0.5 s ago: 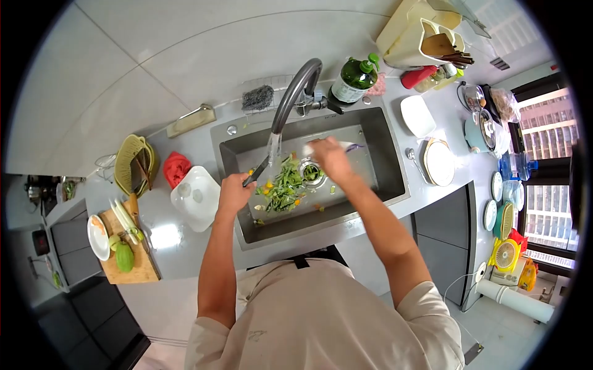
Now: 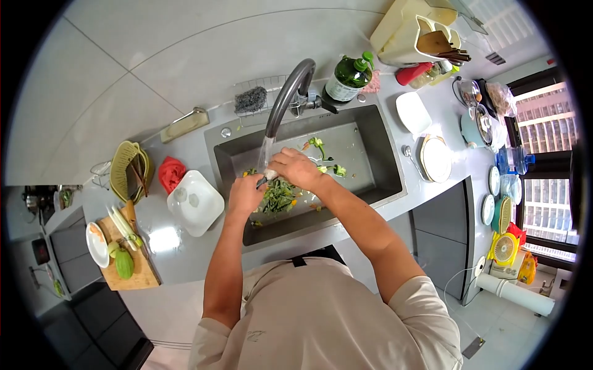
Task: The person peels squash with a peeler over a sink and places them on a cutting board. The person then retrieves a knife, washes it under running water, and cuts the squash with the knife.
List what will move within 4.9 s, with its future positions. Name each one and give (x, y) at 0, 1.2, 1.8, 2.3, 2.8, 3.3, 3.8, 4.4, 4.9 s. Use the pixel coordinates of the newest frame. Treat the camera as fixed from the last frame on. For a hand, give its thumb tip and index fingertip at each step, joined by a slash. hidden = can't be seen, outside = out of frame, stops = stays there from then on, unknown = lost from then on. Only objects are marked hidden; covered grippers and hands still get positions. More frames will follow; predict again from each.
black-handled kitchen knife: (266, 179) (263, 174) (262, 168) (242, 159) (210, 134) (216, 137) (257, 161) (249, 178) (263, 190)
white dishcloth with purple trim: (278, 171) (313, 149) (306, 147) (271, 148) (256, 125) stops
left hand: (264, 186)/(263, 180) (256, 188)/(251, 173) (252, 193)/(246, 175) (258, 157)/(257, 151) (233, 124)/(227, 121) (236, 132)/(232, 127) (274, 170)/(274, 168) (259, 181)/(269, 177) (232, 230)/(229, 220)
right hand: (280, 173)/(271, 168) (307, 152)/(305, 143) (306, 150)/(307, 141) (278, 155)/(272, 133) (282, 124)/(278, 115) (305, 132)/(295, 118) (325, 133)/(333, 109) (275, 205)/(274, 189) (275, 210)/(280, 203)

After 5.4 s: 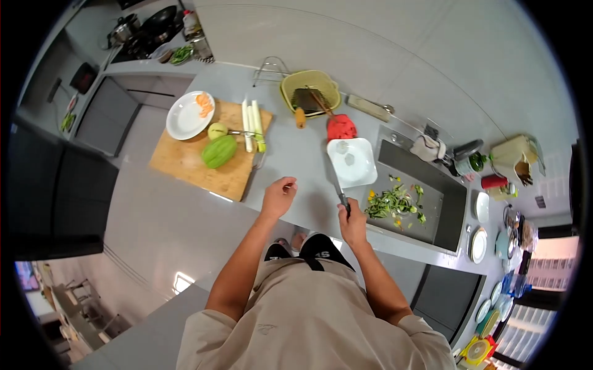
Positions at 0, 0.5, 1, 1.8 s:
black-handled kitchen knife: (338, 188) (268, 159) (237, 153) (223, 146)
left hand: (297, 187)/(297, 182) (226, 156)/(214, 137) (213, 168)/(203, 142) (216, 157)/(203, 135)
right hand: (342, 207)/(345, 201) (280, 174)/(283, 165) (245, 173)/(252, 163) (241, 161)/(239, 151)

